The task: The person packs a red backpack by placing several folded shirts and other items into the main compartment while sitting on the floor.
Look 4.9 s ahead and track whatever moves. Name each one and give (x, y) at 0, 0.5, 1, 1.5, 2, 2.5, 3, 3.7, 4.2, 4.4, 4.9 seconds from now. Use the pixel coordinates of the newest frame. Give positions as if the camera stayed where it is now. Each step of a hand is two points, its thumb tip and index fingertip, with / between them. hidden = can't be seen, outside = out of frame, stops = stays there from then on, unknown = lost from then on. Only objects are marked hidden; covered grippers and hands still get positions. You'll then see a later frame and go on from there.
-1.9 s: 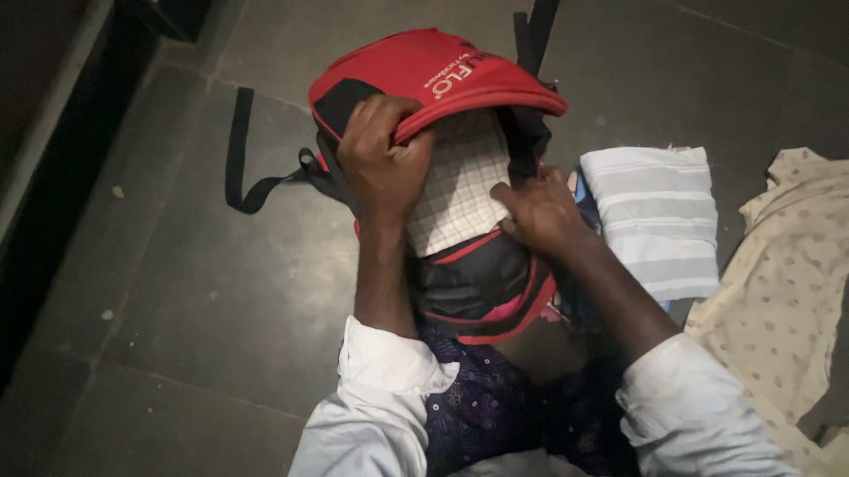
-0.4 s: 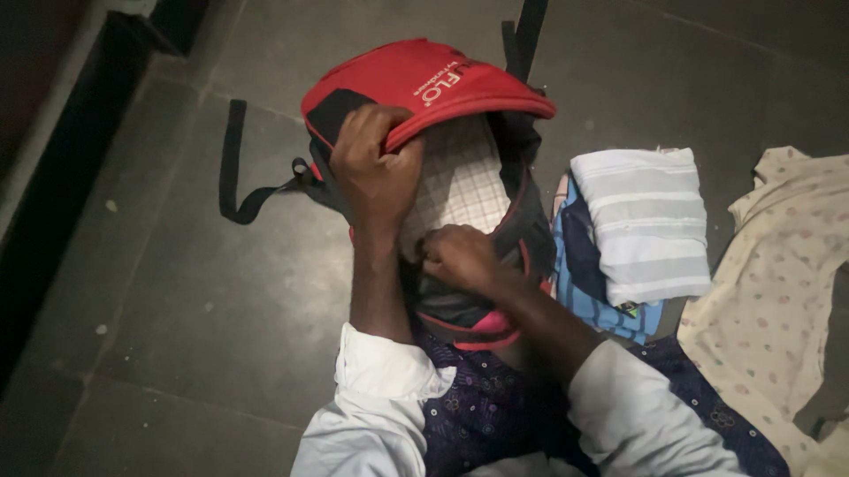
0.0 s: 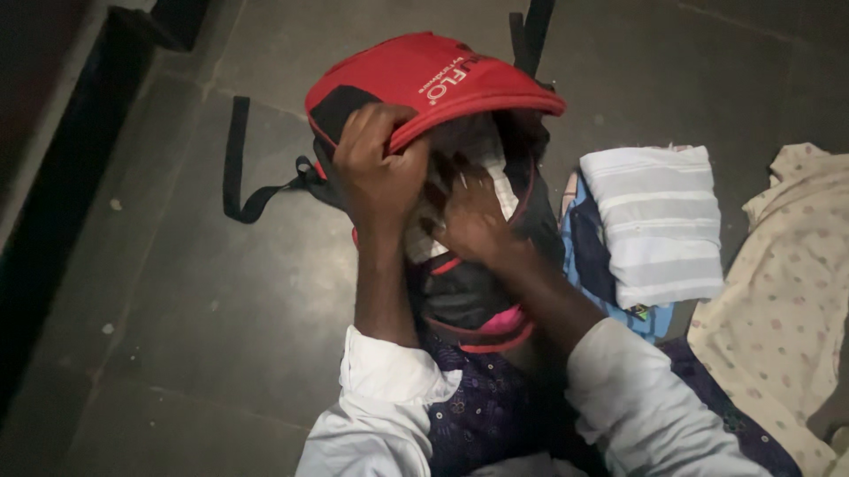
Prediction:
red and black backpack: (438, 179) (439, 175) (441, 172) (437, 171) (440, 170) (441, 177) (448, 191) (422, 197) (423, 208) (417, 199) (415, 184)
cream checked folded shirt: (462, 188) (465, 188) (467, 189) (459, 202) (466, 195) (459, 200) (447, 208) (439, 242) (440, 217) (444, 227) (420, 212)
left hand: (411, 129)/(409, 119) (424, 123)/(409, 119) (424, 126)/(412, 117) (427, 127)/(410, 117) (425, 124)/(408, 118) (409, 128)/(397, 110) (403, 175)/(382, 186) (429, 205)/(407, 178) (443, 203)/(405, 167) (427, 196)/(415, 171) (416, 160)/(395, 136)
right hand: (428, 225)/(428, 178) (405, 188)/(406, 158) (393, 176)/(396, 143) (428, 152)/(434, 120) (408, 166)/(416, 126) (425, 189)/(442, 141) (427, 196)/(439, 147) (442, 197)/(450, 166) (422, 159)/(431, 147) (435, 183)/(445, 152) (423, 223)/(423, 163)

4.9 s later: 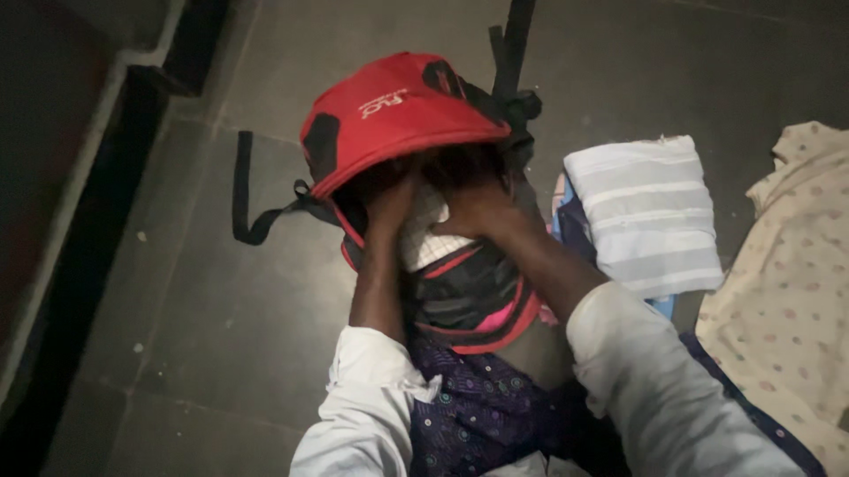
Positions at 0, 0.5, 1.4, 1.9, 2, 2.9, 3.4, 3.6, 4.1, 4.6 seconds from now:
red and black backpack: (424, 196) (426, 194) (415, 195) (425, 219) (423, 215) (420, 208) (414, 194) (404, 196) (407, 227) (390, 208)
cream checked folded shirt: (431, 223) (435, 248) (479, 302) (510, 340) (490, 300) (500, 308) (507, 328) (518, 390) outside outside
left hand: (423, 174)/(404, 154) (414, 180)/(393, 163) (460, 232)/(438, 214) (426, 151)/(411, 131) (424, 148)/(405, 129) (422, 170)/(401, 156) (441, 213)/(427, 193) (451, 234)/(431, 212) (477, 277)/(446, 251) (466, 276)/(460, 260)
right hand: (432, 232)/(429, 176) (437, 223)/(427, 185) (455, 242)/(455, 228) (442, 256)/(434, 217) (438, 252)/(436, 221) (439, 251)/(427, 208) (442, 239)/(435, 215) (450, 250)/(451, 227) (483, 296)/(483, 274) (614, 369)/(619, 348)

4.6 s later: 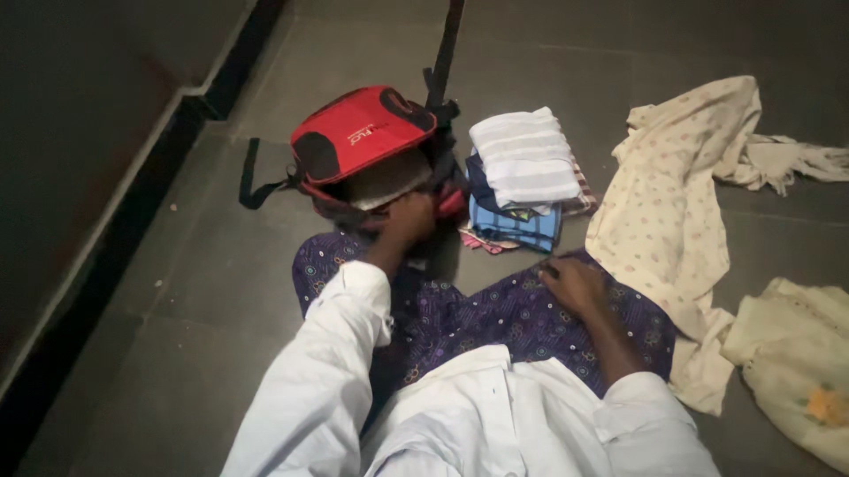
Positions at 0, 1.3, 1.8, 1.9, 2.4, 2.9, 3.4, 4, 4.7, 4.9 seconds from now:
red and black backpack: (377, 166) (400, 168) (375, 139) (367, 139) (388, 157) (402, 181) (408, 185) (407, 177) (407, 168) (406, 169)
cream checked folded shirt: (389, 182) (389, 182) (389, 182) (389, 182) (389, 182) (389, 182) (423, 129) (417, 139) (413, 148) (417, 155)
left hand: (430, 216)/(427, 210) (415, 120)/(425, 109) (430, 127)/(433, 126) (428, 146)/(434, 142) (451, 202)/(455, 198) (432, 189)/(441, 173) (416, 93)/(422, 83) (362, 82)/(366, 74) (361, 90)/(371, 60) (355, 101)/(364, 65)
right hand: (542, 276)/(548, 266) (554, 337)/(559, 332) (553, 320)/(557, 318) (550, 318)/(553, 312) (526, 304)/(524, 300) (465, 257)/(469, 237) (412, 192)/(416, 166) (409, 200)/(404, 167) (415, 202)/(408, 175) (457, 184)/(462, 164)

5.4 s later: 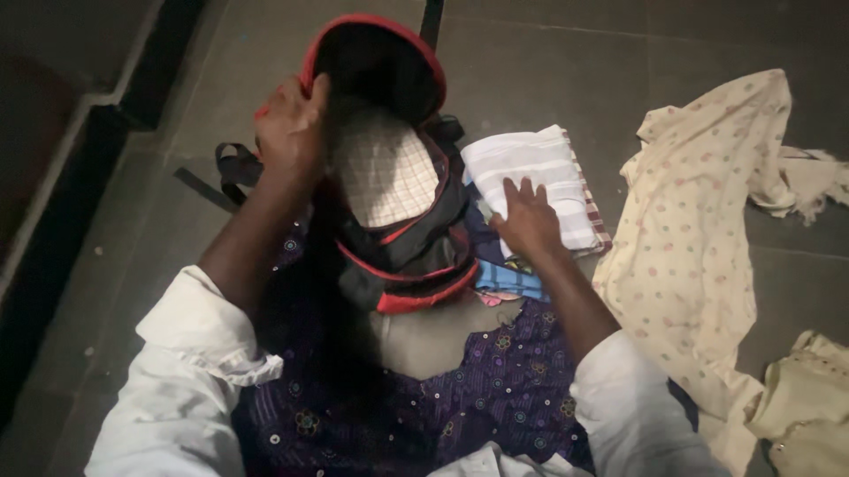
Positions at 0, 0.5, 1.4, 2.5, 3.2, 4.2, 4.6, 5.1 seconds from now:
red and black backpack: (387, 170) (383, 176) (361, 183) (361, 183) (361, 183) (361, 183) (373, 195) (364, 189)
white and grey striped folded shirt: (528, 189) (535, 195) (528, 177) (630, 147) (598, 147) (601, 159) (551, 199) (455, 243)
left hand: (305, 114)/(319, 73) (329, 148)/(329, 99) (415, 197)/(400, 164) (652, 119)/(629, 116) (613, 121)/(599, 135) (604, 145)/(589, 153) (483, 137)/(464, 142) (372, 105)/(383, 87)
right hand: (493, 221)/(509, 179) (494, 238)/(506, 190) (534, 202)/(538, 170) (666, 173)/(676, 128) (638, 173)/(660, 158) (643, 184)/(611, 165) (605, 205)/(580, 189) (490, 205)/(466, 212)

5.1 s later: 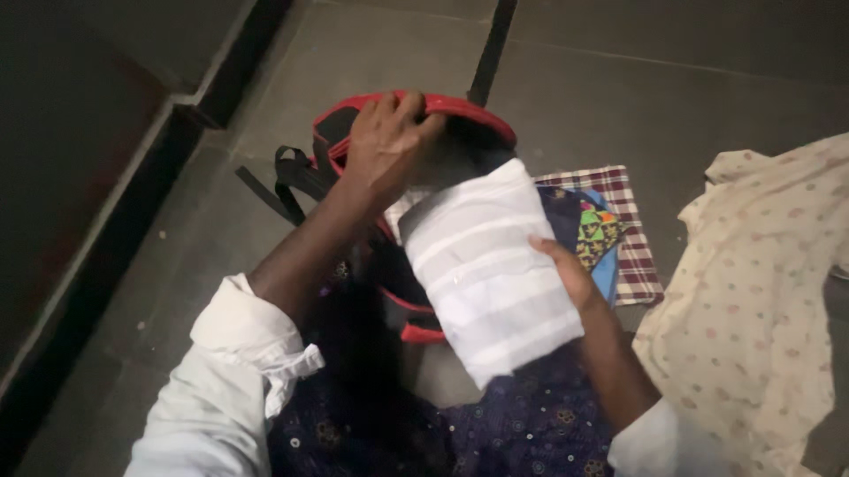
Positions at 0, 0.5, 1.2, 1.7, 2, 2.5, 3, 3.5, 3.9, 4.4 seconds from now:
red and black backpack: (405, 199) (438, 212) (436, 210) (441, 213) (436, 209) (423, 198) (430, 200) (429, 201) (431, 198) (409, 190)
white and grey striped folded shirt: (491, 272) (440, 181) (439, 196) (436, 200) (436, 198) (475, 184) (471, 182) (462, 182) (459, 189) (556, 302)
left hand: (425, 129)/(439, 112) (419, 125)/(424, 92) (416, 123)/(430, 107) (393, 119)/(410, 100) (396, 149)/(413, 124) (405, 153)/(420, 128) (408, 150)/(423, 129) (409, 149)/(423, 127) (403, 152)/(421, 131) (413, 169)/(416, 144)
right hand: (533, 239)/(507, 241) (479, 136)/(458, 138) (471, 156)/(481, 148) (446, 190)/(456, 175) (405, 201)/(411, 168) (414, 201)/(418, 161) (416, 198)/(414, 160) (414, 225)/(415, 174) (416, 248)/(441, 219) (476, 306)/(473, 297)

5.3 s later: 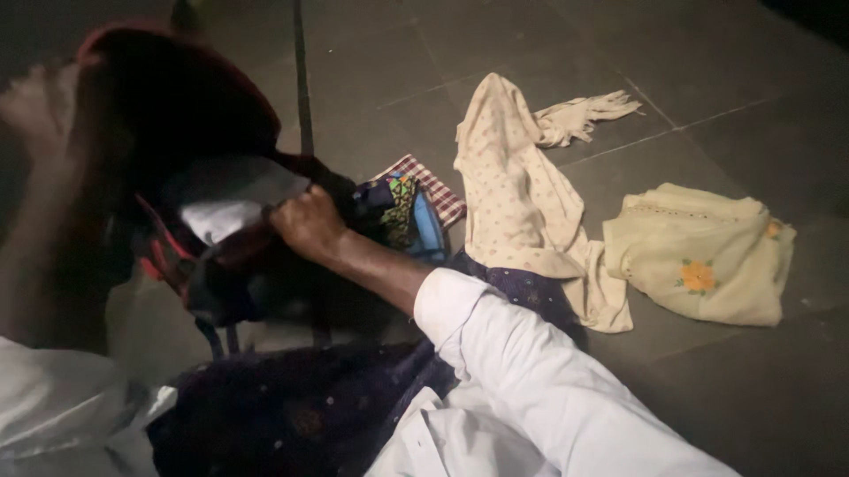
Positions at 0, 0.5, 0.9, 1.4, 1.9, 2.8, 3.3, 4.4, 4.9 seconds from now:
red and black backpack: (212, 192) (175, 228) (156, 236) (106, 212) (96, 187) (85, 184) (85, 188) (129, 207) (149, 216)
white and grey striped folded shirt: (232, 199) (232, 199) (232, 199) (107, 191) (115, 188) (177, 204) (138, 204) stops
navy embroidered folded garment: (385, 212) (385, 212) (385, 212) (385, 212) (385, 212) (385, 212) (385, 212) (374, 190) (329, 197)
left hand: (110, 124)/(86, 132) (66, 135)/(59, 133) (41, 170)/(35, 166) (58, 187)/(36, 173) (52, 204)/(46, 188) (54, 185)/(44, 171) (68, 177)/(53, 176) (208, 239)/(193, 230) (240, 247)/(216, 245)
right hand: (276, 220)/(282, 224) (240, 262)/(244, 263) (240, 304)/(223, 288) (175, 271)/(166, 233) (163, 246)/(159, 209) (146, 222)/(140, 191) (197, 211)/(200, 183) (373, 176)/(373, 174) (314, 232)/(310, 206)

